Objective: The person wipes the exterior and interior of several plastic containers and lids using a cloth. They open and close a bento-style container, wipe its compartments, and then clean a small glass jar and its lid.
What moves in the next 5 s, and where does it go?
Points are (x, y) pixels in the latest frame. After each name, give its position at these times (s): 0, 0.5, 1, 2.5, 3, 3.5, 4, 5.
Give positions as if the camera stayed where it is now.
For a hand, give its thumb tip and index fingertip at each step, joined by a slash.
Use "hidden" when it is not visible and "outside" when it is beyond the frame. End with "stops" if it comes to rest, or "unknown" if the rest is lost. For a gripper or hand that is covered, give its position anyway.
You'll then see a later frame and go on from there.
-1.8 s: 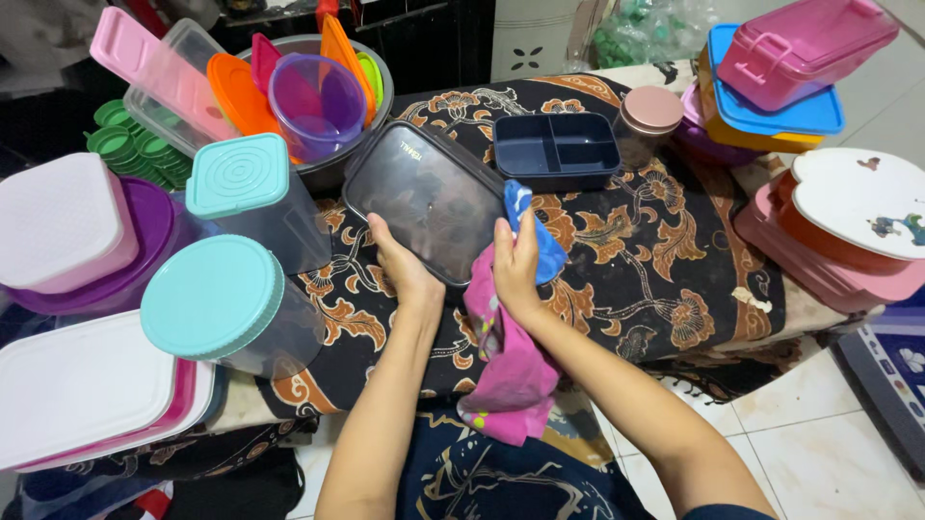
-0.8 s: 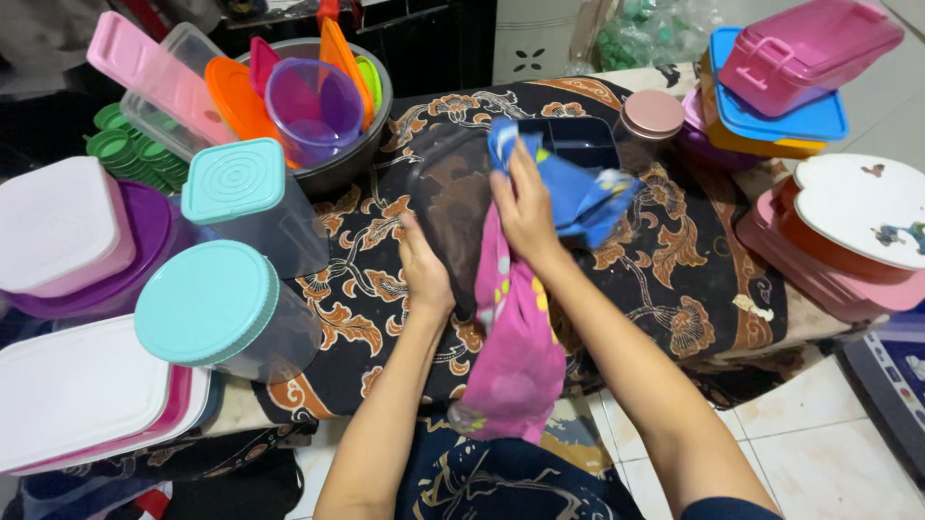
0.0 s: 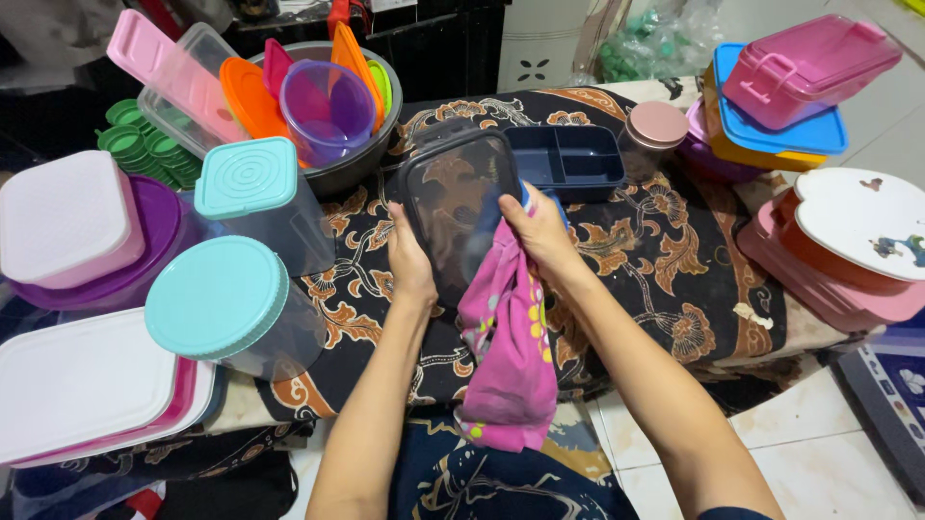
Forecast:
smoky translucent rectangular lid: (464, 209) (482, 210) (465, 188) (416, 247) (403, 247) stops
pink and blue patterned cloth: (509, 325) (514, 334) (505, 345) (562, 314) (611, 308) (605, 316) (564, 316) (549, 296)
navy divided bento box: (562, 160) (562, 160) (562, 160) (562, 160) (562, 160) (564, 163) (575, 175) (540, 188)
left hand: (388, 207)/(429, 198) (448, 197)/(423, 173) (444, 209)/(446, 184) (363, 195)/(376, 205) (487, 221)/(459, 177) (553, 202)/(571, 180) (559, 197)/(556, 183) (514, 200)/(512, 206)
right hand: (504, 200)/(496, 189) (550, 196)/(522, 216) (471, 272)/(472, 246) (622, 230)/(612, 228) (718, 202)/(704, 203) (698, 226)/(682, 225) (613, 246)/(624, 204) (574, 143)/(573, 127)

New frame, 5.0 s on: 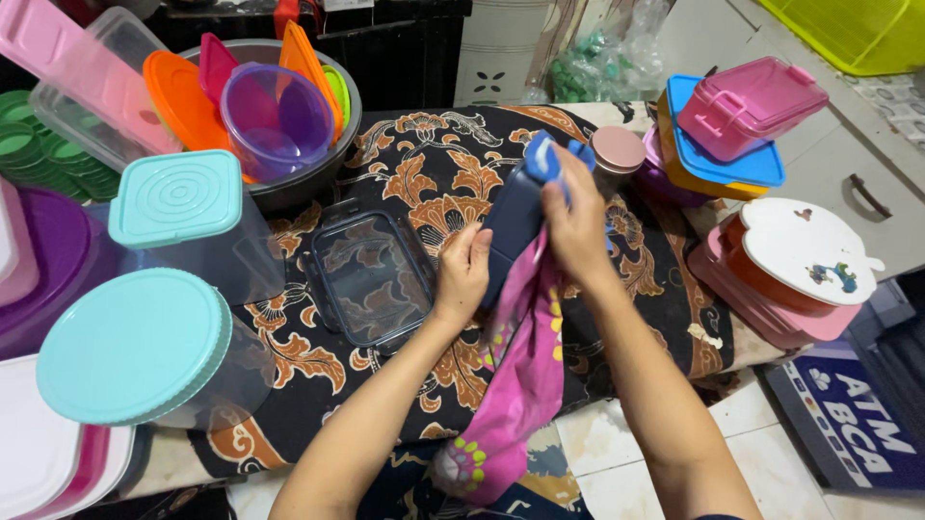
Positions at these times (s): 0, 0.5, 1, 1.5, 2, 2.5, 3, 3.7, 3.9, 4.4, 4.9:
pink and blue patterned cloth: (526, 335) (529, 320) (530, 325) (516, 330) (532, 343) (552, 341) (532, 326) (510, 357) (512, 358) (515, 332) (515, 353)
navy divided bento box: (517, 224) (494, 215) (485, 228) (456, 241) (494, 244) (516, 253) (485, 248) (474, 229) (487, 213) (489, 209) (471, 184)
left hand: (487, 232)/(483, 237) (457, 223)/(461, 225) (433, 214)/(440, 190) (413, 198)/(432, 217) (417, 204)/(429, 236) (467, 228)/(474, 238) (426, 222)/(439, 256) (402, 214)/(445, 226) (436, 225)/(467, 218) (440, 226)/(471, 240) (457, 225)/(471, 234)
right hand: (552, 179)/(548, 160) (524, 145)/(510, 145) (531, 146)/(521, 172) (462, 187)/(463, 192) (552, 190)/(533, 207) (547, 181)/(565, 209) (504, 158)/(513, 183) (535, 199)/(513, 209) (527, 200)/(509, 209) (540, 186)/(511, 190) (505, 258)/(500, 237)

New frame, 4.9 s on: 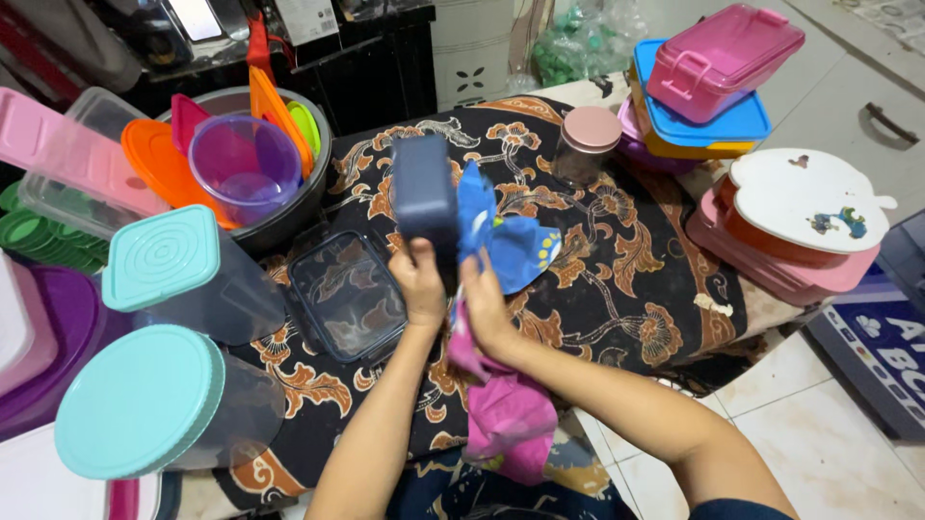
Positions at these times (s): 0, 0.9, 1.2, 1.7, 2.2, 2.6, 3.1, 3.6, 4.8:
pink and blue patterned cloth: (499, 354) (478, 356) (489, 343) (514, 359) (508, 356) (493, 357) (494, 355) (474, 349) (471, 335)
navy divided bento box: (425, 195) (400, 219) (416, 223) (437, 230) (443, 202) (429, 201) (429, 195) (425, 193) (421, 193)
left hand: (418, 238)/(440, 243) (328, 245)/(369, 210) (337, 244)/(380, 208) (368, 220)/(405, 202) (434, 229)/(426, 205) (389, 224)/(383, 196) (403, 227)/(382, 194) (391, 220)/(382, 194) (395, 217)/(367, 189)
right hand: (473, 261)/(468, 241) (439, 294)/(453, 242) (509, 228)/(508, 196) (501, 209)/(481, 219) (448, 273)/(458, 261) (430, 311)/(426, 274) (428, 307)/(434, 279) (406, 307)/(410, 255) (429, 265)/(432, 233)

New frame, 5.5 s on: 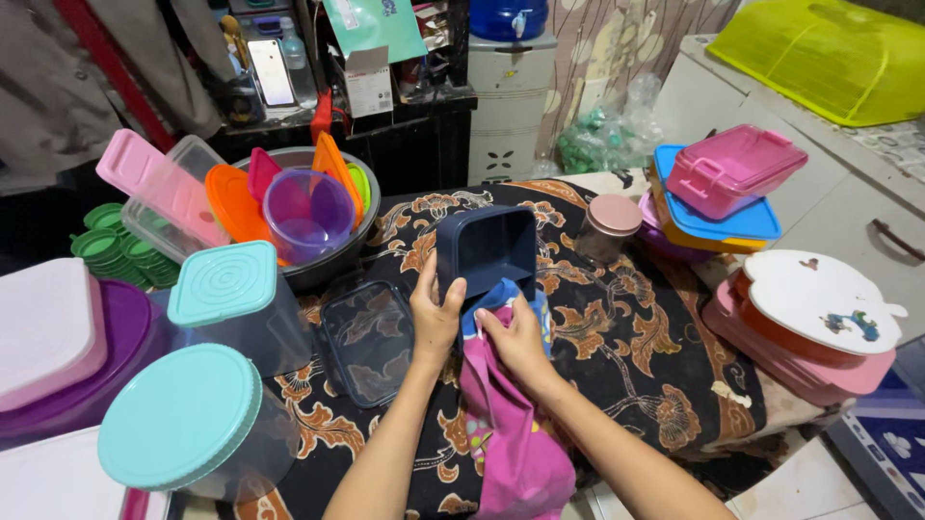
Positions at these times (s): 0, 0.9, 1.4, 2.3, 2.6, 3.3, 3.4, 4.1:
pink and blue patterned cloth: (507, 409) (510, 424) (514, 419) (511, 424) (523, 413) (526, 427) (533, 418) (537, 411)
navy divided bento box: (487, 264) (512, 262) (509, 275) (505, 290) (502, 298) stops
left hand: (462, 279)/(437, 249) (485, 287)/(462, 252) (467, 288)/(470, 255) (474, 284)/(445, 238) (476, 292)/(449, 244) (475, 296)/(446, 246) (474, 296)/(444, 246) (483, 300)/(459, 244)
right hand: (479, 311)/(487, 292) (500, 343)/(505, 331) (501, 342)/(492, 327) (522, 348)/(512, 332) (554, 291)/(546, 276) (530, 329)/(517, 315) (533, 315)/(521, 292) (536, 301)/(539, 291)

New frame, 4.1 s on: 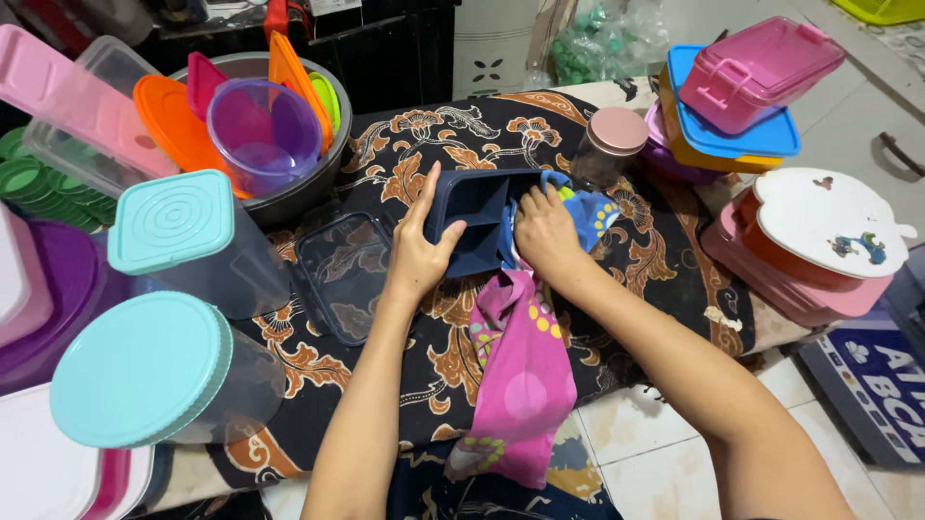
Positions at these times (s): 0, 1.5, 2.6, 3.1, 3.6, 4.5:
pink and blue patterned cloth: (522, 335) (522, 336) (523, 360) (530, 354) (512, 354) (536, 335)
navy divided bento box: (490, 221) (506, 214) (494, 202) (496, 209) (499, 207) (471, 178)
left hand: (464, 224)/(435, 161) (488, 234)/(466, 161) (471, 209)/(412, 178) (477, 187)/(441, 136) (483, 198)/(454, 142) (412, 188)/(403, 180)
right hand: (521, 223)/(524, 212) (526, 239)/(523, 227) (492, 288)/(490, 265) (514, 262)/(499, 244) (500, 262)/(491, 259) (608, 250)/(601, 231)

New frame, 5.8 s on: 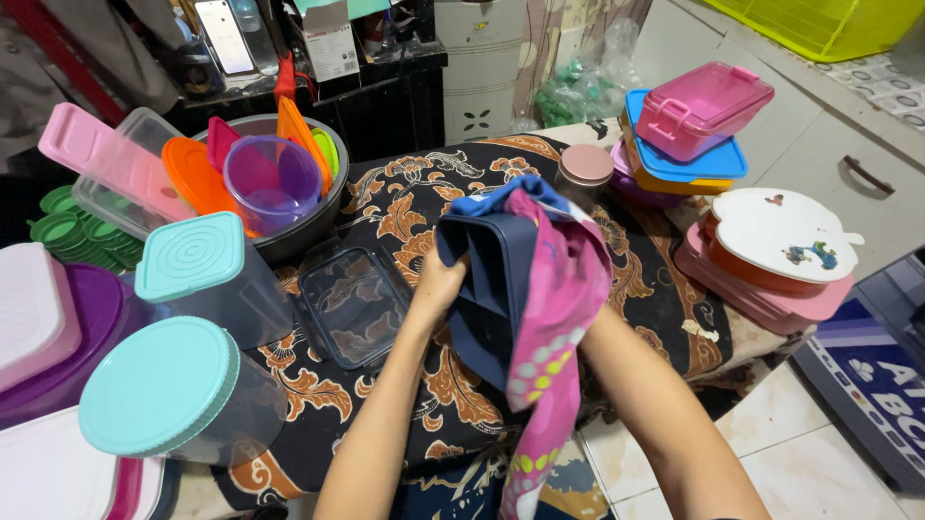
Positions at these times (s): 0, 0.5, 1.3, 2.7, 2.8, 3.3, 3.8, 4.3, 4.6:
pink and blue patterned cloth: (556, 318) (539, 365) (561, 315) (570, 357) (574, 364) (580, 346) (532, 337) (532, 338) (518, 336)
navy divided bento box: (488, 293) (464, 269) (489, 303) (496, 281) (496, 269) (471, 247) (493, 254) (495, 269) (480, 240)
left hand: (471, 249)/(468, 236) (431, 215)/(419, 195) (489, 253)/(486, 224) (468, 223)/(454, 196) (464, 217)/(450, 191) (417, 229)/(402, 187) (461, 252)/(476, 195) (487, 246)/(485, 206) (474, 251)/(460, 191)
right hand: (503, 230)/(496, 201) (480, 293)/(467, 259) (516, 267)/(503, 227) (505, 287)/(483, 265) (505, 294)/(482, 272) (536, 285)/(520, 254) (537, 233)/(531, 195) (512, 248)/(505, 209) (502, 222)/(500, 193)

